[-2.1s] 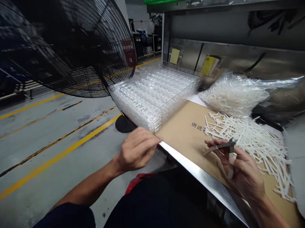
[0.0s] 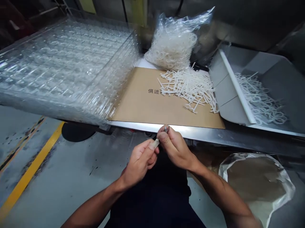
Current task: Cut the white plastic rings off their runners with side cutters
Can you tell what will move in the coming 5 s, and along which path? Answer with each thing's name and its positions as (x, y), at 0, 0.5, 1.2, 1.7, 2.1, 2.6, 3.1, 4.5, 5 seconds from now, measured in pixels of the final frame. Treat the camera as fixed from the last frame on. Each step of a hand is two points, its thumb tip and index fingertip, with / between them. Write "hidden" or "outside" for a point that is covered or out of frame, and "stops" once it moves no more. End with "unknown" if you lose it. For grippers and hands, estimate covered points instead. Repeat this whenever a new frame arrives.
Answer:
side cutters with cream handles: (159, 139) (186, 139) (233, 145) (227, 146) (208, 132) (179, 107) (178, 109) stops
white plastic ring: hidden (202, 105) (195, 108) (192, 109) (172, 109) (161, 96) (164, 94) stops
white plastic runner: hidden (209, 108) (197, 108) (196, 110) (175, 104) (166, 91) (170, 91) (175, 92) (175, 93)
left hand: (154, 143)/(157, 154) (173, 138)/(174, 151) (191, 103)/(190, 105) (187, 111)/(186, 106) (169, 112)/(168, 107) (162, 104)/(161, 97) (164, 106)/(164, 98) (167, 110)/(162, 97) (166, 107)/(164, 102)
right hand: (159, 132)/(158, 139) (203, 149)/(169, 137) (241, 152)/(224, 138) (241, 157)/(216, 139) (220, 139)/(198, 132) (181, 107)/(177, 115) (179, 110)/(175, 115) (180, 109)/(180, 117) (180, 109)/(177, 118)

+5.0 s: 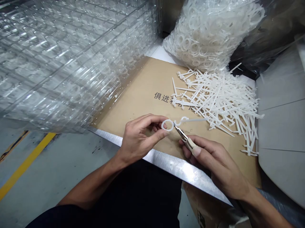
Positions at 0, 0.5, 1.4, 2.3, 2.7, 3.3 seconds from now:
left hand: (169, 131)/(167, 121) (169, 130)/(167, 121) (169, 131)/(168, 121) (168, 134)/(167, 123) (168, 137)/(168, 124) (170, 138)/(168, 126)
right hand: (190, 145)/(181, 152) (190, 145)/(182, 154) (188, 144)/(185, 158) (193, 138)/(194, 157) (193, 139)/(183, 147) (194, 140)/(184, 148)

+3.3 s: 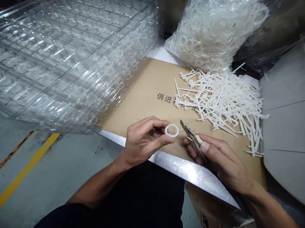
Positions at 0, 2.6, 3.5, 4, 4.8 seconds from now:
side cutters with cream handles: (193, 137) (202, 129) hidden hidden (199, 126)
right hand: (198, 141)/(188, 149) (200, 140)/(193, 126) unknown

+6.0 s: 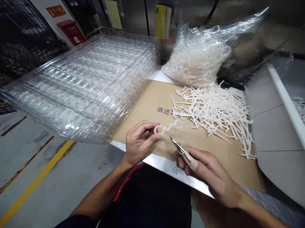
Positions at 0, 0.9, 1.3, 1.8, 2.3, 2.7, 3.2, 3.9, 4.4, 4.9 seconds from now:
white plastic ring: (159, 130) (160, 134) (163, 135) stops
white plastic runner: (171, 125) (173, 127) (179, 130) (179, 130) (180, 132) (181, 132) (183, 132) (198, 133) stops
white plastic ring: (179, 124) (183, 125) (185, 127) (187, 127) (187, 128) (187, 129) (188, 129) hidden hidden hidden
left hand: (161, 135)/(159, 126) (163, 138)/(159, 129) (166, 140)/(163, 130) (166, 141)/(163, 130) (167, 142)/(165, 131) (167, 142)/(165, 131) (168, 142)/(166, 131) (168, 141)/(165, 131) (166, 144)/(165, 132) (167, 144)/(165, 132)
right hand: (187, 157)/(179, 166) (186, 156)/(179, 165) (185, 156)/(179, 165) (185, 155)/(179, 164) (185, 155)/(179, 165) (185, 154)/(180, 165) (184, 153)/(179, 164) stops

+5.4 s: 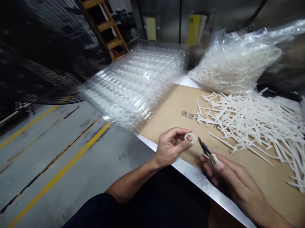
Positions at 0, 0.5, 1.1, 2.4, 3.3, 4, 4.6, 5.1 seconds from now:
side cutters with cream handles: (210, 158) (209, 156) (209, 151) outside (279, 132) (254, 133) (246, 135) (228, 146)
white plastic ring: (190, 138) (150, 159) hidden hidden hidden hidden hidden hidden
white plastic runner: (226, 144) (226, 144) (226, 144) hidden (195, 139) (189, 141) (194, 143) (191, 138)
left hand: (193, 145)/(190, 133) (151, 157)/(157, 150) (97, 105)/(101, 104) (246, 140)/(235, 139) (188, 145)/(187, 142) (182, 146)/(184, 142) (187, 147)/(190, 141) (186, 144)/(186, 137)
right hand: (211, 158)/(202, 167) (211, 158)/(200, 159) (213, 157)/(202, 154) (298, 145)/(282, 127) (272, 138)/(261, 127) (245, 139)/(244, 131) (244, 141)/(236, 130) unknown

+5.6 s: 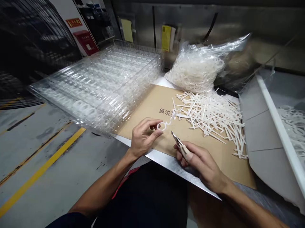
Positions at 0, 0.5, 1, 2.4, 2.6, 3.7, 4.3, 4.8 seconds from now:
side cutters with cream handles: (181, 146) (181, 146) (181, 146) (181, 146) (181, 145) (186, 137) stops
white plastic runner: (172, 118) (179, 126) (180, 127) (182, 131) (182, 131) hidden hidden hidden
white plastic ring: (162, 126) (165, 131) (165, 132) (167, 133) (167, 133) (161, 130) (160, 130) (158, 129)
left hand: (164, 131)/(162, 122) (166, 135)/(167, 126) (167, 135)/(168, 127) (168, 136)/(169, 128) (168, 136)/(170, 128) (165, 134)/(162, 127) (160, 135)/(161, 126) (157, 133)/(159, 124)
right hand: (187, 152)/(177, 154) (183, 149)/(175, 152) (183, 149)/(175, 151) (182, 147)/(178, 157) (182, 147)/(180, 158) (187, 138)/(182, 145) (188, 140)/(186, 151) (189, 141)/(182, 147)

